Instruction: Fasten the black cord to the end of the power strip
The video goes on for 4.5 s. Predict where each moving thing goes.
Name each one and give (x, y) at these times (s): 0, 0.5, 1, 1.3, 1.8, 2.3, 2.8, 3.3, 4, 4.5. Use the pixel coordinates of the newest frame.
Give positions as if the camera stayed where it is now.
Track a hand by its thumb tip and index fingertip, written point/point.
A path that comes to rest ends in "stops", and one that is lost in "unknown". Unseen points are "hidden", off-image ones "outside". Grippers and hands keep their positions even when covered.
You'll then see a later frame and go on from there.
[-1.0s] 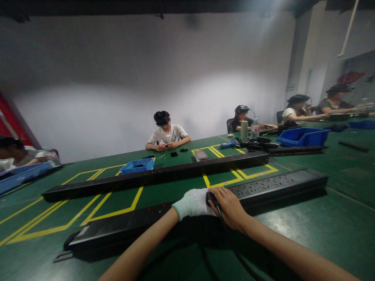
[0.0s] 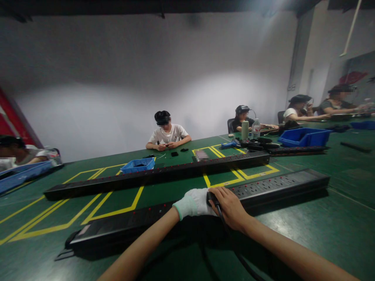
left hand: (219, 213)/(219, 196) (220, 213)/(218, 196) (219, 212)/(218, 196) (219, 212)/(218, 195) (220, 212)/(216, 196) (213, 203)/(211, 198) (211, 204)/(210, 199) (212, 204)/(210, 198) (211, 204)/(210, 201) (216, 205)/(213, 197)
right hand: (212, 200)/(207, 192) (212, 200)/(207, 192) (212, 199)/(207, 192) (212, 200)/(208, 193) (212, 200)/(207, 192) (209, 208)/(208, 193) (209, 207)/(208, 193) (210, 204)/(207, 192) (209, 207)/(207, 193) (209, 210)/(207, 192)

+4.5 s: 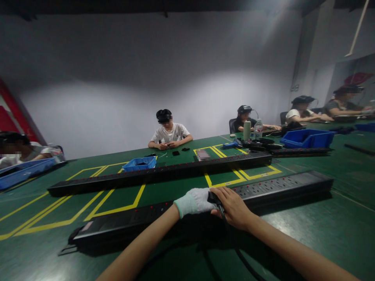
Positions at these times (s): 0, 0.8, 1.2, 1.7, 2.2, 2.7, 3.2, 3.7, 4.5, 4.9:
right hand: (211, 209)/(209, 192) (211, 211)/(210, 192) (210, 217)/(209, 191) (213, 206)/(209, 190) (213, 205)/(209, 189) stops

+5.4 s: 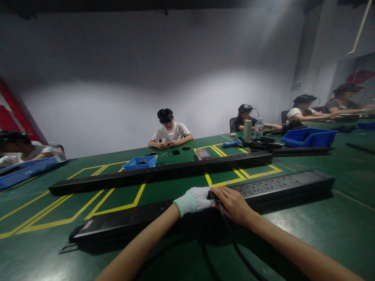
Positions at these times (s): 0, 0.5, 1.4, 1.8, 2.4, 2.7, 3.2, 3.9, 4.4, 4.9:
black power cord with plug: (223, 214) (223, 215) (223, 213) (223, 213) (227, 211) (226, 211) (223, 210) (205, 216) (221, 206) (205, 217)
left hand: (215, 202)/(212, 196) (215, 202)/(211, 196) (213, 214)/(209, 194) (213, 215)/(209, 195) (212, 215)/(209, 193) (202, 217)/(203, 192) (197, 217)/(198, 191) (199, 217)/(195, 198) (198, 217)/(196, 192) (199, 218)/(196, 194)
right hand: (214, 201)/(210, 189) (214, 203)/(210, 190) (215, 199)/(210, 191) (215, 198)/(210, 190) (215, 194)/(211, 186) (214, 196)/(211, 188) (210, 195)/(208, 187) (200, 202)/(193, 195) (201, 192)/(200, 186) (202, 202)/(195, 194)

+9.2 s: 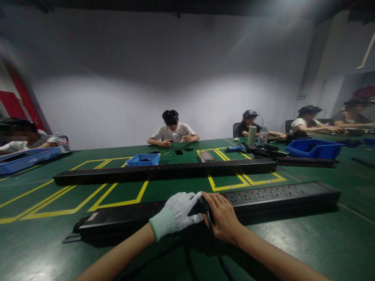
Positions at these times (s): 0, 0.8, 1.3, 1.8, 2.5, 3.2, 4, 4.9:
left hand: (202, 217)/(200, 196) (202, 217)/(200, 196) (202, 217)/(200, 196) (202, 217)/(199, 196) (202, 216)/(199, 196) (201, 216)/(200, 196) (195, 214)/(200, 196) (189, 216)/(200, 195)

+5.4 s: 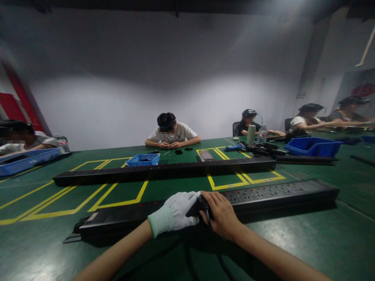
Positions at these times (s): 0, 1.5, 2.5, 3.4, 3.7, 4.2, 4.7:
black power cord with plug: (209, 220) (211, 220) (229, 214) stops
long black power strip: (208, 209) (212, 209) (220, 206) stops
left hand: (199, 218)/(201, 196) (203, 213)/(200, 195) (222, 211)/(217, 192) (222, 212)/(216, 192) (223, 211)/(217, 193) (223, 214)/(214, 195) (218, 213)/(217, 191)
right hand: (204, 210)/(200, 194) (202, 200)/(203, 197) (220, 197)/(218, 194) stops

